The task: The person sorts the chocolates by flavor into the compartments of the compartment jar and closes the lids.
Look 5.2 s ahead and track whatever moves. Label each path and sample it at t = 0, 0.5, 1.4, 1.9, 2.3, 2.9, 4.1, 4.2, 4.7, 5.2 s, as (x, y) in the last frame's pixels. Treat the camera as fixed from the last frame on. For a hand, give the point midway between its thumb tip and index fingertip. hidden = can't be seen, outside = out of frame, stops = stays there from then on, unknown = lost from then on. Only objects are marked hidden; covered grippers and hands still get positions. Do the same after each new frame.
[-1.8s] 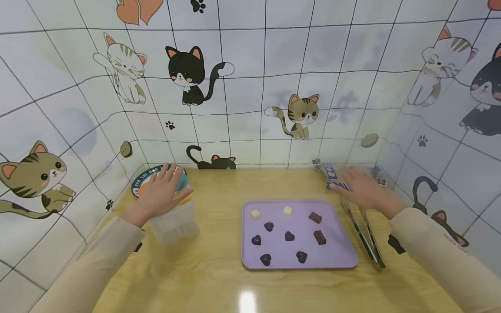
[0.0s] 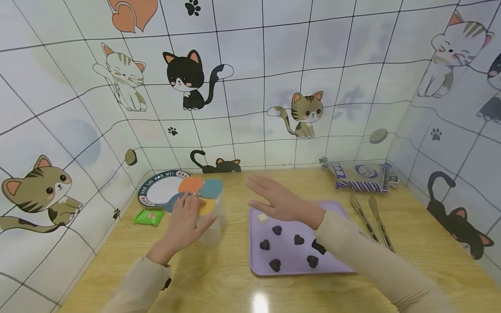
clear compartment jar with colorful lids: (201, 209) (214, 214) stops
metal tongs: (374, 226) (374, 226) (374, 226) (374, 226) (374, 226) (374, 229) (371, 214) (368, 220) (358, 231) (344, 219)
brown rectangular chocolate: (330, 239) (330, 239) (330, 239) (330, 239) (330, 239) (330, 239) (330, 239) (330, 239) (328, 236) (318, 231)
right hand: (251, 192) (219, 208) (222, 194) (223, 190) (237, 210) (377, 232) (393, 220) (388, 225) (378, 232) (364, 224)

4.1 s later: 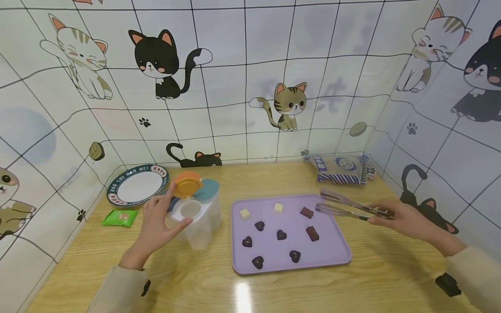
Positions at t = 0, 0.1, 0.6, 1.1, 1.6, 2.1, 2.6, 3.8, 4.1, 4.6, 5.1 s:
metal tongs: (354, 210) (351, 217) (342, 228) (328, 217) (328, 222) (323, 216) (321, 211) (228, 199) (265, 191) (331, 206) (331, 214)
brown rectangular chocolate: (312, 233) (312, 233) (311, 232) (301, 227) (298, 224) (288, 220) (286, 215) (199, 238) stops
right hand: (372, 214) (368, 219) (358, 225) (346, 218) (347, 221) (341, 217) (339, 212) (251, 200) (285, 193) (342, 210) (344, 217)

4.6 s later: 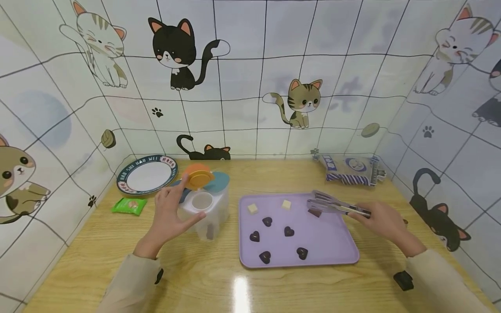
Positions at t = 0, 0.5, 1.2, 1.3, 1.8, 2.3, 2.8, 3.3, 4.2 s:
metal tongs: (343, 206) (342, 214) (318, 201) (305, 198) (251, 191) (229, 196) (241, 195) (320, 199) (372, 223)
brown rectangular chocolate: (315, 211) (315, 210) (290, 196) (277, 193) (219, 187) (198, 197) hidden hidden hidden
right hand: (353, 211) (354, 218) (332, 206) (321, 203) (269, 194) (244, 200) (260, 199) (331, 202) (372, 222)

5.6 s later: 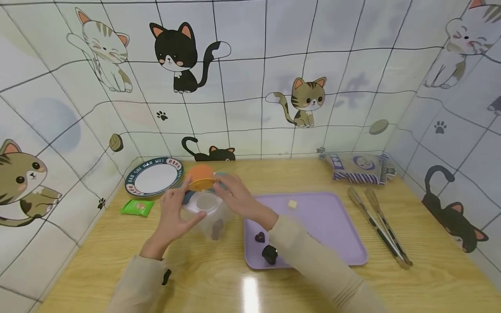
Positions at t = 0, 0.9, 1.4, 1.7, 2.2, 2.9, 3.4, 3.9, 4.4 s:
metal tongs: (382, 226) (382, 226) (382, 226) (382, 226) (382, 226) (382, 226) (382, 226) (379, 225) (375, 210)
left hand: (202, 195) (207, 200) (211, 206) (207, 206) (184, 200) (198, 201) stops
right hand: (212, 184) (208, 198) (214, 188) (216, 195) (211, 214) (216, 188) (250, 201) (376, 217) (381, 213)

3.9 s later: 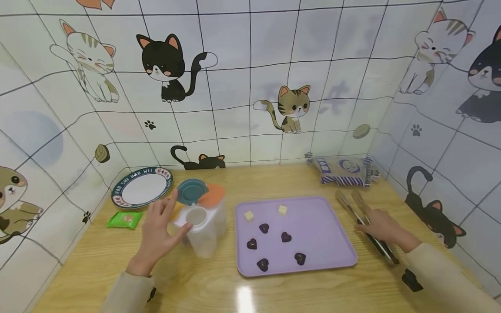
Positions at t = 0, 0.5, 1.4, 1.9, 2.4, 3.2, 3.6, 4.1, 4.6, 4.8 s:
metal tongs: (366, 224) (362, 210) (306, 215) (304, 213) (303, 211) (304, 210) (252, 207) (233, 207) (273, 214) (273, 216)
white square chocolate: (283, 210) (283, 210) (283, 210) (279, 207) (278, 204) (278, 200) (220, 194) (199, 198) (202, 245) (202, 245)
right hand: (363, 218) (367, 214) (316, 220) (316, 218) (315, 217) (314, 215) (271, 214) (252, 213) (286, 216) (287, 219)

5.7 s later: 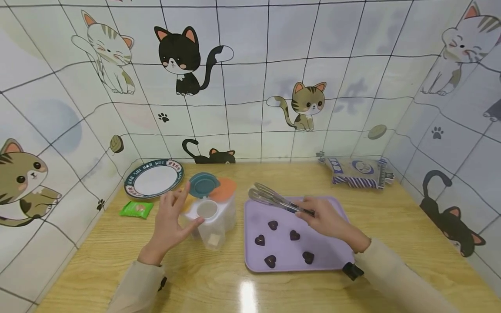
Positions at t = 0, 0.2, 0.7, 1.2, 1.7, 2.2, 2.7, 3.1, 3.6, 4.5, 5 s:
metal tongs: (283, 203) (271, 193) (241, 211) (242, 211) (305, 199) (377, 217) (376, 233) (376, 231) (380, 238) stops
white square chocolate: (254, 192) (236, 179) (205, 207) hidden hidden hidden hidden hidden hidden hidden hidden
right hand: (296, 208) (286, 202) (259, 217) (260, 217) (319, 207) (385, 226) (379, 239) (365, 216) (258, 198) (218, 197) (214, 207)

